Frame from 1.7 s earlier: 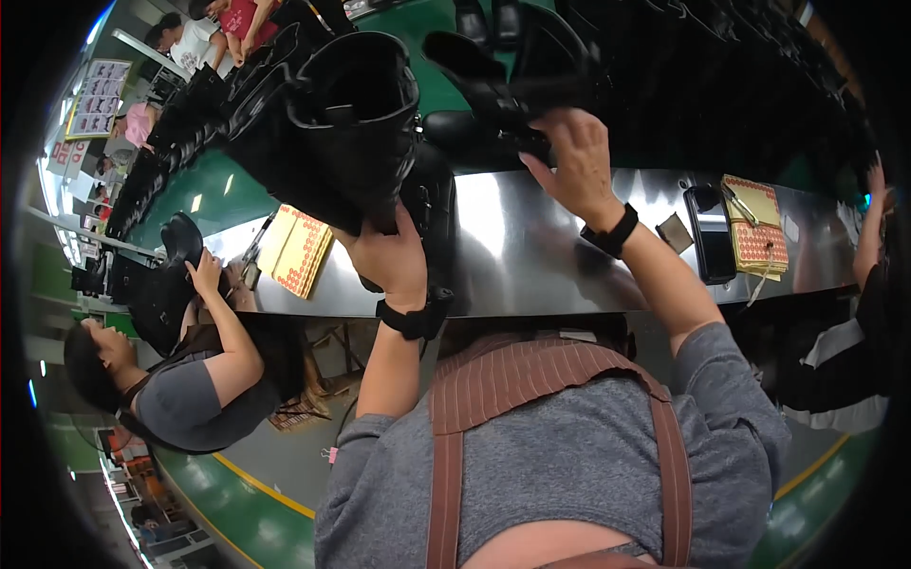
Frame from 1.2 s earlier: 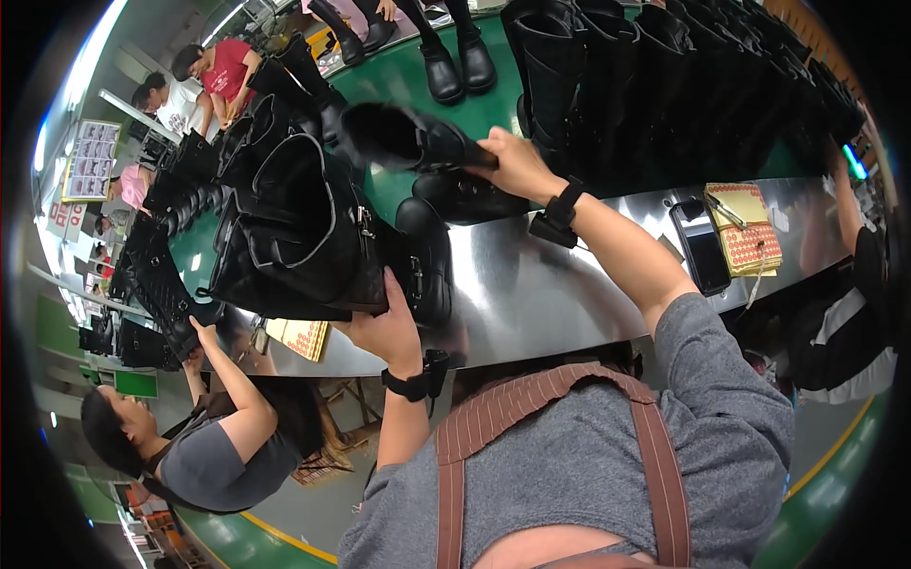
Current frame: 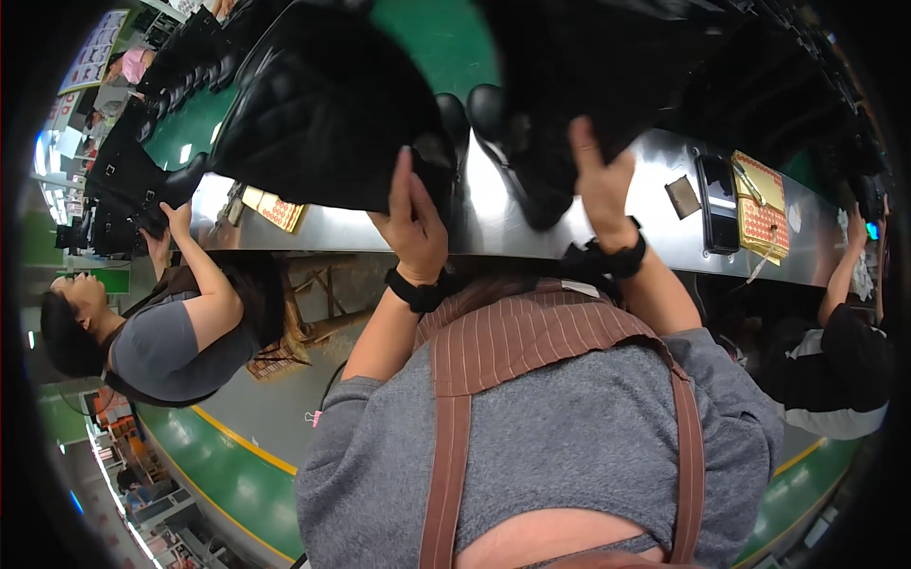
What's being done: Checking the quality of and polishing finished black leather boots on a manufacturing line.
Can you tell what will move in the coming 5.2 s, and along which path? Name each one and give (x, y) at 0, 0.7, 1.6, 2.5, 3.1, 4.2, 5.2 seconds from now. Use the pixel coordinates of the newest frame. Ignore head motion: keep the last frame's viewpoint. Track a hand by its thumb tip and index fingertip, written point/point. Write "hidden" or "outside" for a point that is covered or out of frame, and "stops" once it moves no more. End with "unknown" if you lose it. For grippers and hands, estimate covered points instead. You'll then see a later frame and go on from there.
black quilted leather boot: (342, 128) (397, 86) (413, 90) (406, 103) (402, 108) (414, 91) (405, 86)
black quilted leather boot: (569, 100) (701, 149) stops
left hand: (427, 178)/(415, 148) (432, 157)/(297, 173) (388, 235)/(394, 187) (354, 195)/(345, 156) (482, 185)/(420, 143) (494, 201)/(466, 163) (480, 206)/(449, 192)
right hand: (567, 128)/(570, 114) (629, 225)/(656, 202) (488, 44)/(501, 81) (501, 45)/(514, 82) (508, 182)/(516, 180) (496, 121)/(487, 155) (643, 257)/(669, 245)

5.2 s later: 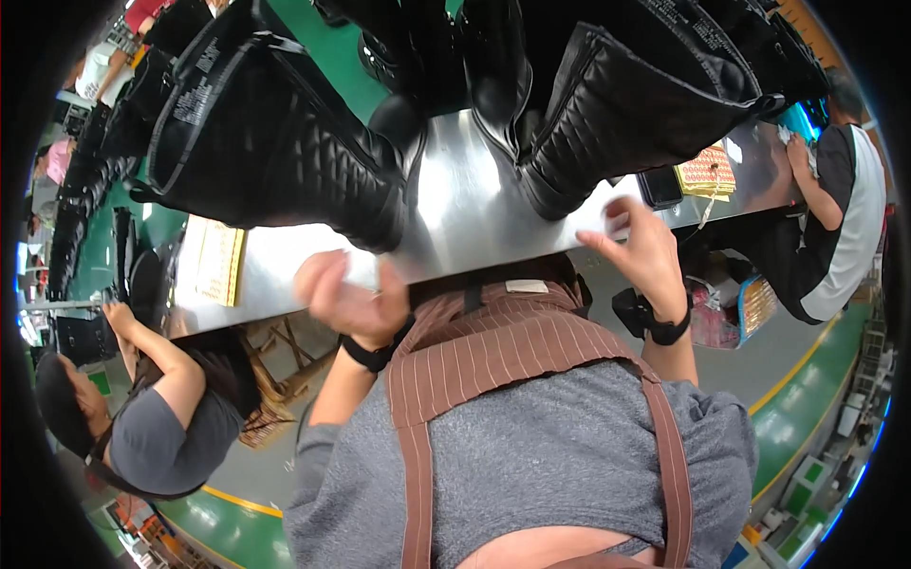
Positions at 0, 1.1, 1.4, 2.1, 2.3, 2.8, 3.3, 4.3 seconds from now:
black quilted leather boot: (292, 149) (292, 149) (292, 149) (298, 198) (300, 195) (309, 204) (291, 205) (320, 213)
black quilted leather boot: (619, 107) (618, 83) (600, 99) (586, 128) (591, 122) (600, 124) (600, 129) (577, 126)
left hand: (391, 241)/(353, 240) (569, 93)/(591, 162) (411, 278)/(400, 286) (365, 222)/(376, 190) (359, 217)/(392, 181) (424, 234)/(411, 191) (430, 251)/(419, 200) (383, 256)/(404, 201)
right hand: (580, 239)/(605, 218) (545, 205)/(550, 177) (562, 227)/(557, 196) (559, 201)/(520, 190) (552, 192)/(508, 175) (545, 186)/(511, 170) (542, 195)/(522, 172) (557, 207)/(511, 198)

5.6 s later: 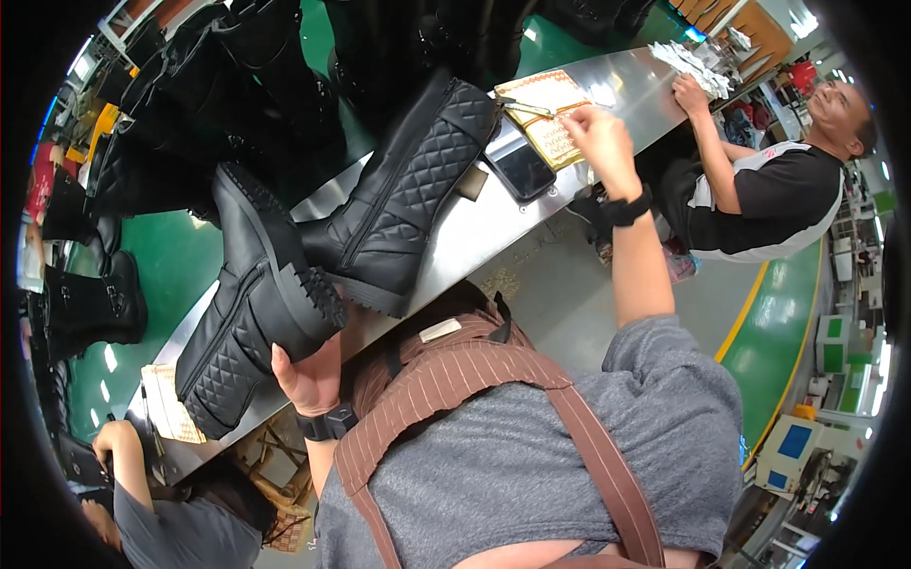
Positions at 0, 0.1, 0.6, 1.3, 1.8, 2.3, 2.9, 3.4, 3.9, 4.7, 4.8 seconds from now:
black quilted leather boot: (256, 313) (256, 307) (256, 303) (255, 305) (233, 335) (233, 352) (206, 395) (208, 418) (221, 288) (224, 278) (221, 278)
black quilted leather boot: (399, 199) (399, 199) (399, 199) (399, 199) (399, 199) (399, 199) (398, 203) (382, 196) (305, 192) (254, 193) (247, 195)
small red sticker: hidden hidden hidden (560, 81) (406, 104) (263, 292) (263, 302) (257, 322) hidden hidden hidden
left hand: (273, 352)/(282, 290) (276, 352)/(284, 291) (276, 351)/(287, 292) (281, 351)/(292, 289) (294, 368)/(299, 321) (310, 372)/(301, 330) (290, 387)/(267, 362) (286, 389)/(266, 369) (339, 342)/(293, 325) (368, 324)/(277, 300) (362, 324)/(279, 302)
right hand: (563, 124)/(569, 126) (582, 100)/(585, 97) (559, 87)/(559, 78) (559, 85)/(565, 80) (428, 81)/(426, 81) (268, 283)/(262, 269) (436, 196)/(430, 212) (402, 210)/(390, 211) (344, 344)/(338, 267) (304, 494)/(223, 413) (294, 466)/(231, 403)

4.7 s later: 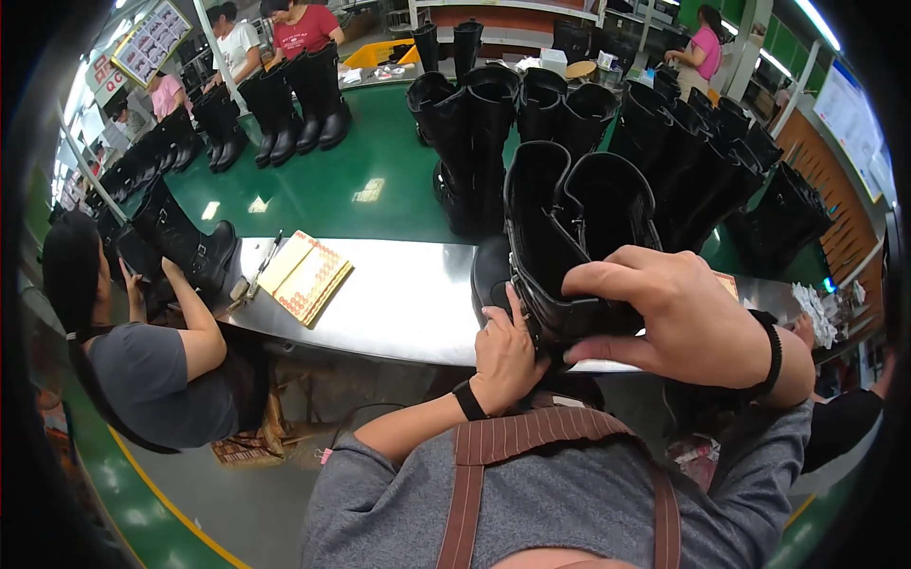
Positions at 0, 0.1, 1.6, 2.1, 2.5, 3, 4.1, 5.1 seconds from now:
black quilted leather boot: (541, 242) (538, 240) (529, 62) hidden hidden hidden hidden hidden
black quilted leather boot: (609, 220) (605, 218) (555, 50) hidden hidden hidden hidden hidden
pair of black leather boots: (467, 142) (467, 142) (467, 142) (467, 142) (461, 135) (352, 133) (339, 114) (339, 114)
black quilted leather boot: (541, 107) (541, 107) (541, 107) (541, 107) (541, 107) (541, 107) (530, 122) (506, 219)
black quilted leather boot: (587, 117) (587, 117) (587, 117) (587, 117) (587, 117) (587, 117) (553, 137) (655, 256)
left hand: (541, 358)/(507, 290) (540, 354)/(508, 293) (433, 252)/(436, 252) (459, 243)/(457, 228) (484, 172)/(457, 154) (362, 153)/(344, 159) (542, 161)/(522, 160) (474, 277)/(426, 271)
right hand: (585, 368)/(586, 286) (575, 354)/(589, 288) (546, 60)/(551, 44) (605, 35)/(606, 31) (607, 337)/(609, 340) (598, 342)/(600, 342) (596, 337)/(598, 338) (630, 302)/(639, 292)

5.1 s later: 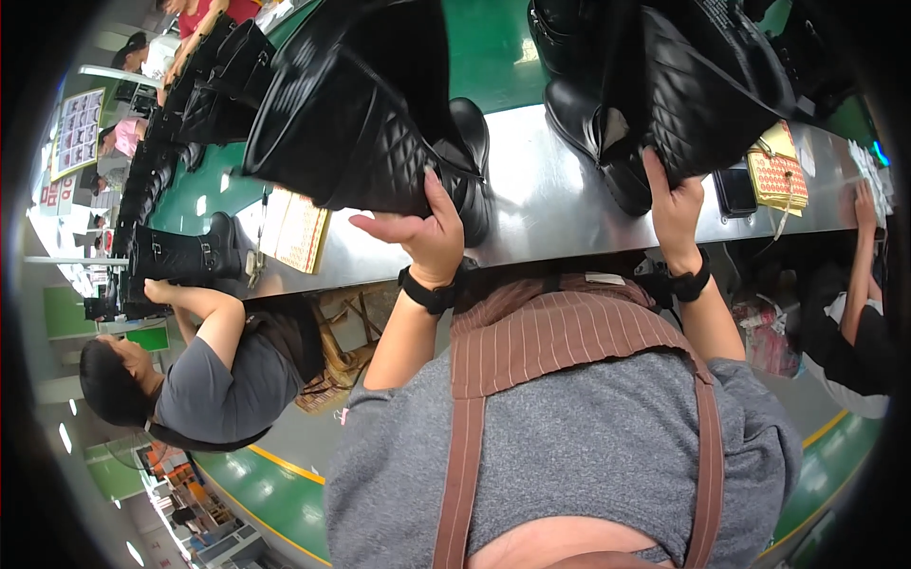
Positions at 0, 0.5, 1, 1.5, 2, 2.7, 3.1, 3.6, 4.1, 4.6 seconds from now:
black quilted leather boot: (377, 128) (363, 153) (366, 161) (367, 146) (348, 165) (333, 242) (327, 246) (330, 241) (338, 236) (316, 207)
metal thread snips: (756, 142) (756, 142) (756, 142) (756, 142) (712, 149) (526, 198) (516, 198) (533, 191) (521, 196) hidden
left hand: (430, 178)/(346, 213) (488, 216)/(433, 192) (485, 215)/(449, 194) (466, 218)/(453, 192) (423, 219)/(439, 202) (399, 292)/(433, 272) (417, 303)/(451, 269) (414, 298)/(454, 277) (445, 290)/(457, 250) (452, 240)/(454, 205)
right hand: (650, 161)/(662, 145) (502, 180)/(504, 173) (498, 170)/(501, 164) (758, 166)/(760, 165) (793, 131)/(792, 125) (548, 222)/(560, 194) (530, 218)/(542, 198) (546, 213)/(562, 199) (539, 215)/(547, 199) (799, 142)/(804, 138)

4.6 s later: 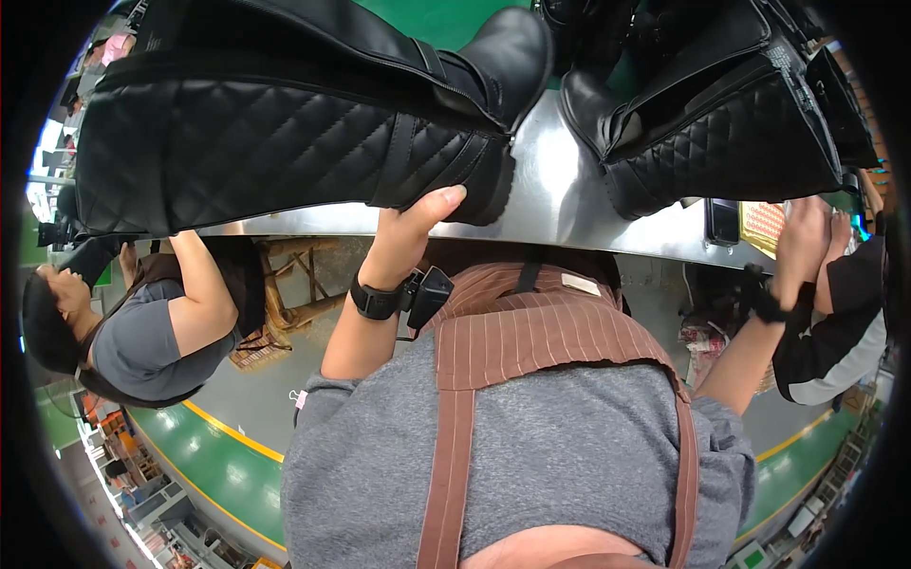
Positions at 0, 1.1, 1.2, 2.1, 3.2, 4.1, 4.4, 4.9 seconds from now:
black quilted leather boot: (313, 128) (371, 95) (371, 94) (369, 101) (379, 73) (361, 72) stops
black quilted leather boot: (712, 128) (712, 128) (712, 128) (712, 128) (712, 128) (712, 128) (692, 132) (706, 135)
left hand: (449, 202)/(458, 166) (414, 541)/outside (397, 527)/outside (371, 274)/(358, 238) (455, 186)/(406, 143) (582, 94)/(606, 41) (588, 172)/(582, 160) (604, 166)/(597, 180)
right hand: (797, 197)/(800, 195) (478, 169)/(483, 157) (477, 162)/(483, 152) (477, 163)/(484, 161) (529, 170)/(524, 172) (806, 222)/(855, 171) (627, 224)/(658, 178) (617, 199)/(631, 183)

